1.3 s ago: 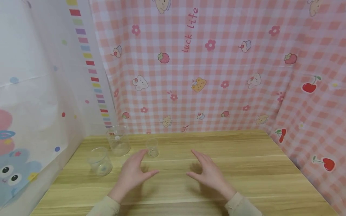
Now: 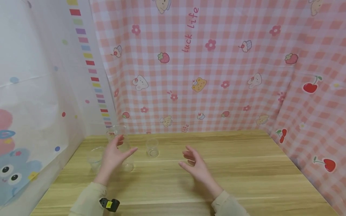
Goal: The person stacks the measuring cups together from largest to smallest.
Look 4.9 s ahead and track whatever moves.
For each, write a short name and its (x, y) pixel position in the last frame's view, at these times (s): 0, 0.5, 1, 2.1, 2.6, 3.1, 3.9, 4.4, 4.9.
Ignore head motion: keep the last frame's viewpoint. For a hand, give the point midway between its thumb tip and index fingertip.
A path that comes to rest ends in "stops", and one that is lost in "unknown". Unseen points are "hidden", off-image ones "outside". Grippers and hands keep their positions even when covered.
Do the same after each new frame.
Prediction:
large clear measuring cup: (119, 139) (119, 139) (119, 139) (119, 139) (120, 141) (120, 141) (126, 137) (132, 136) (137, 138)
left hand: (131, 140) (122, 132) (118, 128) (122, 128) (120, 129) (122, 131) (124, 125) (130, 122) (134, 125)
right hand: (182, 152) (178, 153) (174, 152) (165, 150) (162, 149) (158, 146) (155, 140) (152, 134) (149, 135)

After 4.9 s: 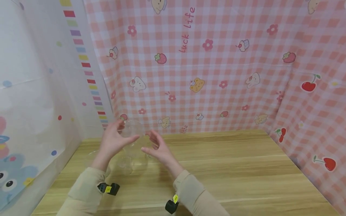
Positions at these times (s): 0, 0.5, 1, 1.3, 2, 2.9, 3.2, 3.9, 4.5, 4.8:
large clear measuring cup: (134, 141) (141, 145) (143, 148) (146, 150) (155, 154) (169, 158) (175, 159) (180, 161) stops
left hand: (132, 127) (139, 133) (143, 134) (144, 136) (154, 141) (169, 146) (175, 148) (180, 151) stops
right hand: (147, 137) (145, 139) (144, 140) (146, 142) (155, 147) (169, 151) (174, 153) (179, 156) stops

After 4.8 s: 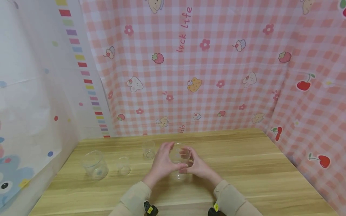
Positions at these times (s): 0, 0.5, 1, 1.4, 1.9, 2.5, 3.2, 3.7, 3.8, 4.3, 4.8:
left hand: (180, 151) (178, 151) (173, 152) (168, 154) (161, 155) (148, 154) (131, 150) (120, 148) (117, 148) (107, 148) (105, 150)

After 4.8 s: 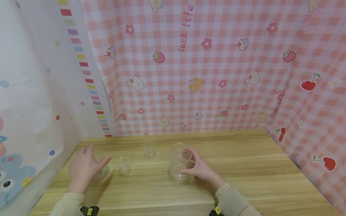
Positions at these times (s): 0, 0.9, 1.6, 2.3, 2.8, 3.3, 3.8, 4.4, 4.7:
medium clear measuring cup: (99, 164) (98, 164) (98, 163) (97, 160) (96, 156) (98, 152) (104, 148) (116, 146) (122, 145)
left hand: (106, 150) (102, 156) (100, 154) (99, 151) (99, 147) (100, 142) (107, 138) (117, 137) (124, 136)

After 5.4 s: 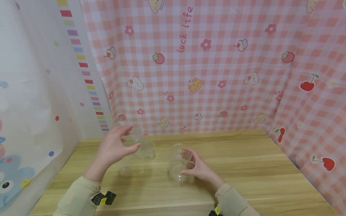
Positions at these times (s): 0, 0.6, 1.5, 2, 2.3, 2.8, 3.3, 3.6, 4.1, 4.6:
medium clear measuring cup: (136, 143) (146, 141) (165, 139) (172, 142) (175, 145) (177, 149) (178, 154) (179, 157) (180, 159) (180, 162)
left hand: (138, 134) (145, 133) (164, 132) (174, 134) (176, 138) (178, 142) (180, 145) (181, 147) (182, 150) (182, 152)

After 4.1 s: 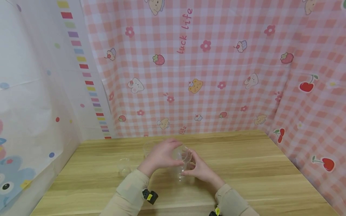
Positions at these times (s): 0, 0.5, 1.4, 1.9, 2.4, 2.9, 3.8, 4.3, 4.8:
left hand: (182, 151) (183, 153) (183, 153) (183, 153) (183, 153) (184, 152) (178, 146) (173, 144) (166, 143)

